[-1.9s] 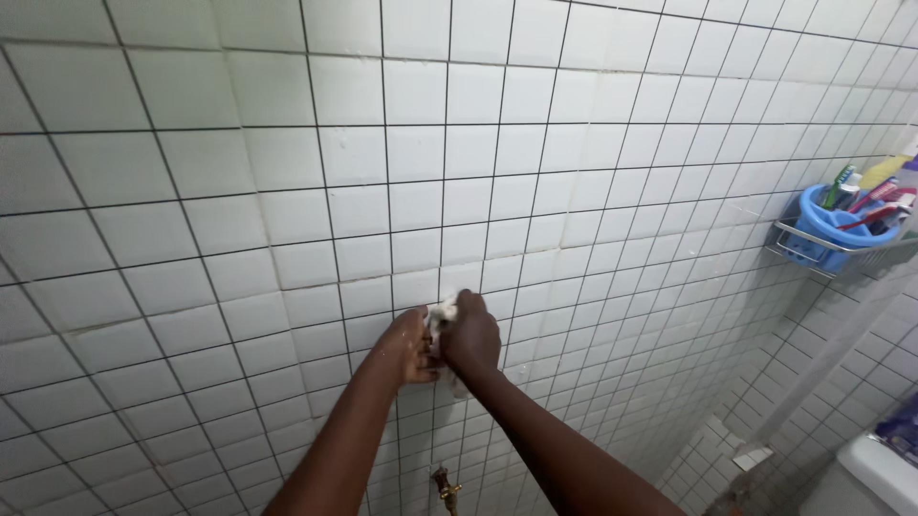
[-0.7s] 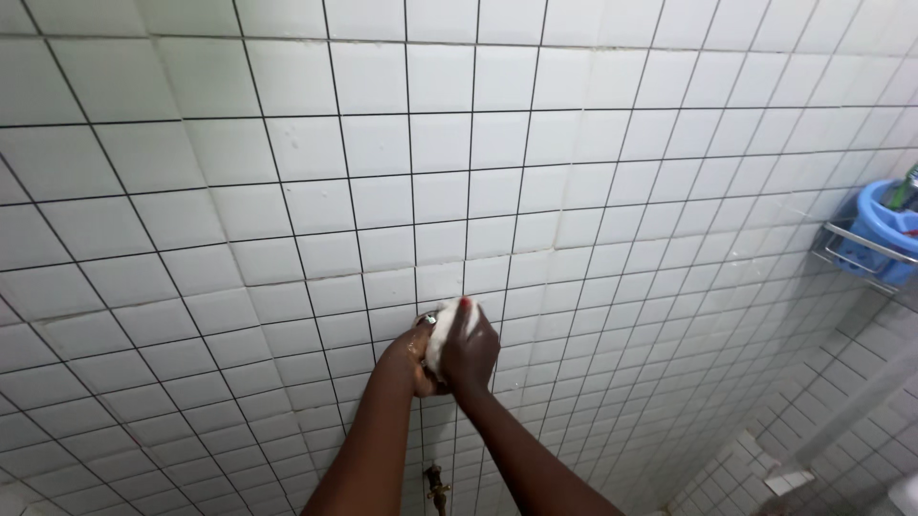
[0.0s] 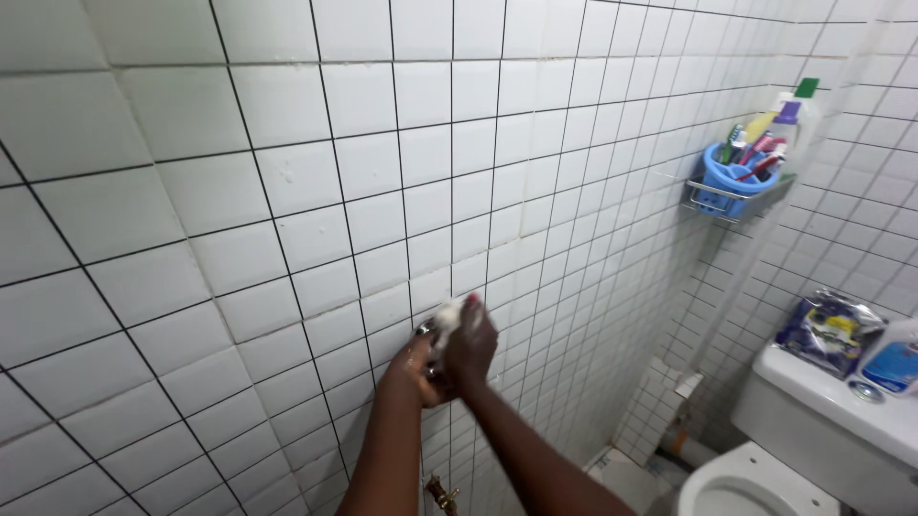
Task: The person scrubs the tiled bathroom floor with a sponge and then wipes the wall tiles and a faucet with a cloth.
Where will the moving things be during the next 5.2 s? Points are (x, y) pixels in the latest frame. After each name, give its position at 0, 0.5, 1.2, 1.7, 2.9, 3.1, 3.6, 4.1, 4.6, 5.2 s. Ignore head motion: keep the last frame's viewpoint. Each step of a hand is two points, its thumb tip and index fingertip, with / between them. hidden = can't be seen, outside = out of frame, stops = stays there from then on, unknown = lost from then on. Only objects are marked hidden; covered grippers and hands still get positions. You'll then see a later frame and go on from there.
white cleaning cloth: (448, 322) (464, 326) (453, 333) (453, 343) (478, 346) (458, 355) (467, 364) (465, 364) (454, 322) (454, 329)
left hand: (438, 323)/(458, 347) (448, 326)/(449, 344) (438, 330)/(449, 340) (429, 331)/(441, 334) (450, 323)/(456, 340) (441, 330)/(447, 330) (457, 323)/(453, 333) (455, 323)/(451, 332) (441, 314)/(446, 325) (432, 321)/(450, 331)
right hand: (474, 298)/(453, 314) (484, 312)/(478, 311) (456, 341)/(461, 322) (453, 343)/(464, 327) (483, 325)/(465, 335) (455, 342)/(465, 331) (468, 368)/(476, 345) (460, 379)/(476, 353) (459, 324)/(473, 310) (453, 328)/(465, 318)

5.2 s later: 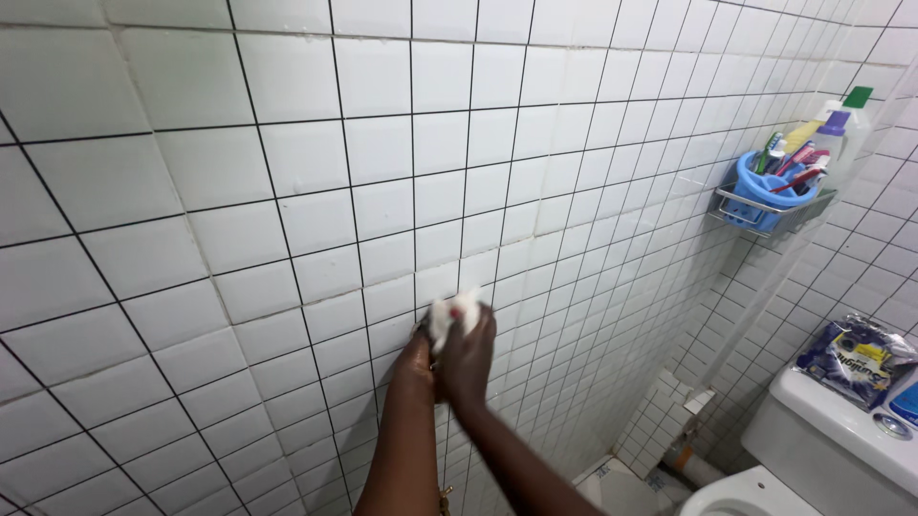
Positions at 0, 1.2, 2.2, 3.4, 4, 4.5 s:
white cleaning cloth: (453, 315) (424, 327) (419, 315) (421, 319) (437, 328) (454, 321)
left hand: (433, 307)/(451, 319) (393, 330)/(423, 347) (410, 305)/(426, 332) (444, 312)/(455, 333) stops
right hand: (452, 314)/(466, 306) (417, 322)/(447, 296) (407, 341)/(446, 300) (411, 333)/(439, 306) (437, 329)/(452, 314) (472, 303)/(477, 302)

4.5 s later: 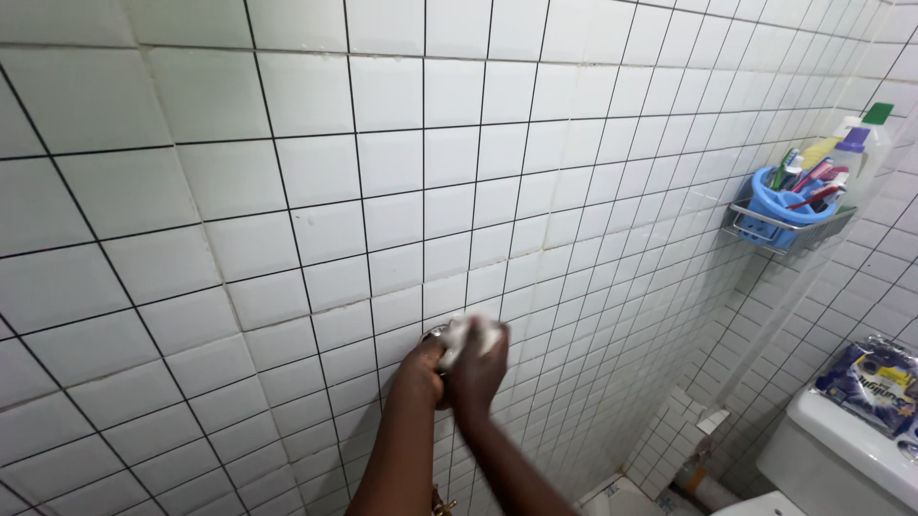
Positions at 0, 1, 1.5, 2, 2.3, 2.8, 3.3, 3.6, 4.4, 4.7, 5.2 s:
white cleaning cloth: (465, 338) (471, 331) (467, 330) (463, 335) (463, 350) (463, 350) (469, 349) (465, 347) (444, 348) (463, 338) (473, 359)
right hand: (484, 321)/(488, 320) (475, 314)/(473, 321) (463, 337)/(472, 322) (463, 333)/(471, 324) (465, 357)/(474, 329) (462, 353)/(474, 329) (467, 343)/(479, 328) (468, 357)/(482, 329) (439, 355)/(456, 334) (465, 321)/(465, 328) (463, 357)/(494, 361)

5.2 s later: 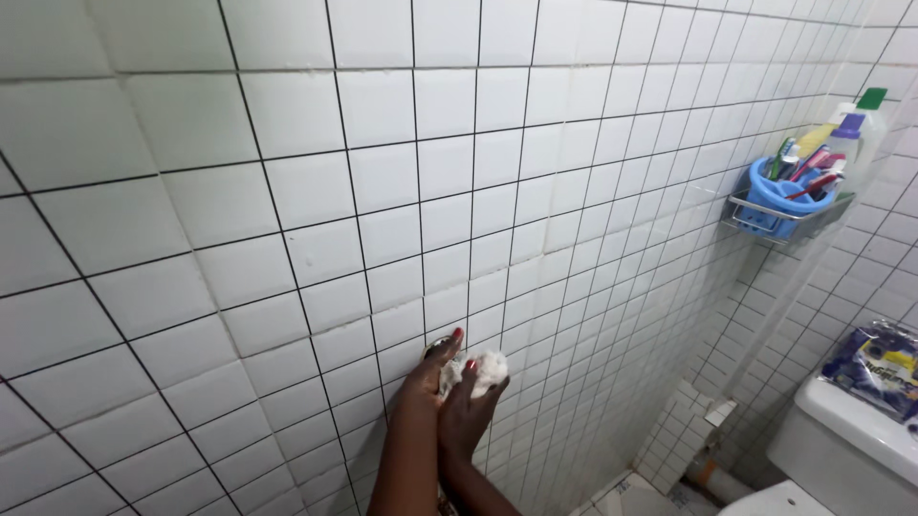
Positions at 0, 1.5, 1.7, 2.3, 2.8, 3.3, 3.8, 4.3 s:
white cleaning cloth: (480, 373) (596, 460) (641, 514) outside outside outside outside (679, 481)
left hand: (458, 336)/(462, 342) (511, 459)/(519, 464) (558, 491)/(564, 499) outside outside outside outside (653, 459)/(666, 466)
right hand: (471, 371)/(502, 374) (607, 451)/(598, 448) (650, 498)/(644, 498) outside outside outside outside (694, 467)/(668, 464)

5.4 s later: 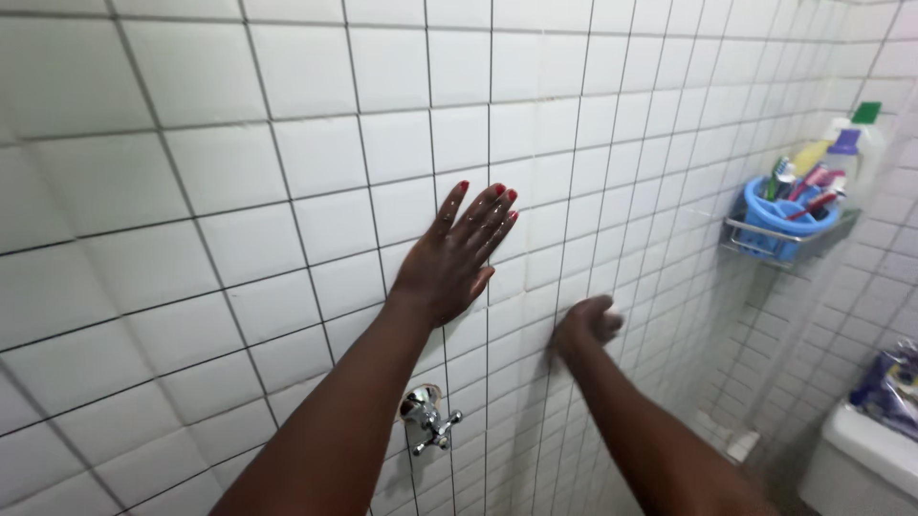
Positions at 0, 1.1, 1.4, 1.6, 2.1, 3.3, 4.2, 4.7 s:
white cleaning cloth: (612, 314) (636, 216) (682, 250) (657, 323) (618, 198) (388, 158) (88, 215) (234, 38)
left hand: (493, 271)/(515, 208) (608, 262)/(624, 225) (611, 258)/(634, 227) (613, 271)/(631, 244) (543, 224)/(566, 182) (261, 249)/(235, 162) (94, 281)/outside (186, 280)/(90, 186)
right hand: (604, 297)/(611, 312) (632, 223)/(655, 200) (683, 251)/(708, 244) (648, 322)/(651, 336) (616, 204)/(627, 155) (401, 192)/(369, 107) (131, 259)/(32, 186) (212, 119)/outside

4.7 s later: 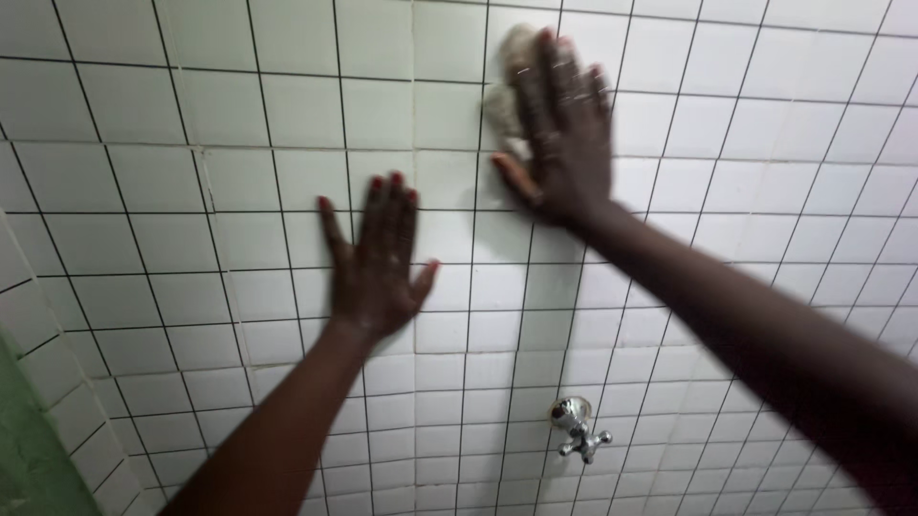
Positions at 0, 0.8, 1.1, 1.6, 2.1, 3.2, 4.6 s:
white cleaning cloth: (511, 97) (470, 197) (511, 184) (342, 197) (282, 87) (234, 332) (463, 227)
left hand: (436, 259)/(410, 187) (412, 268)/(380, 166) (349, 321)/(346, 186) (322, 341)/(297, 187) (297, 336)/(223, 186) (168, 345)/(88, 296) (361, 251)/(353, 179)
right hand: (494, 153)/(512, 70) (484, 234)/(472, 180) (534, 213)/(502, 170) (355, 239)/(337, 178) (289, 130)/(274, 56) (158, 394)/(127, 351) (443, 258)/(459, 213)

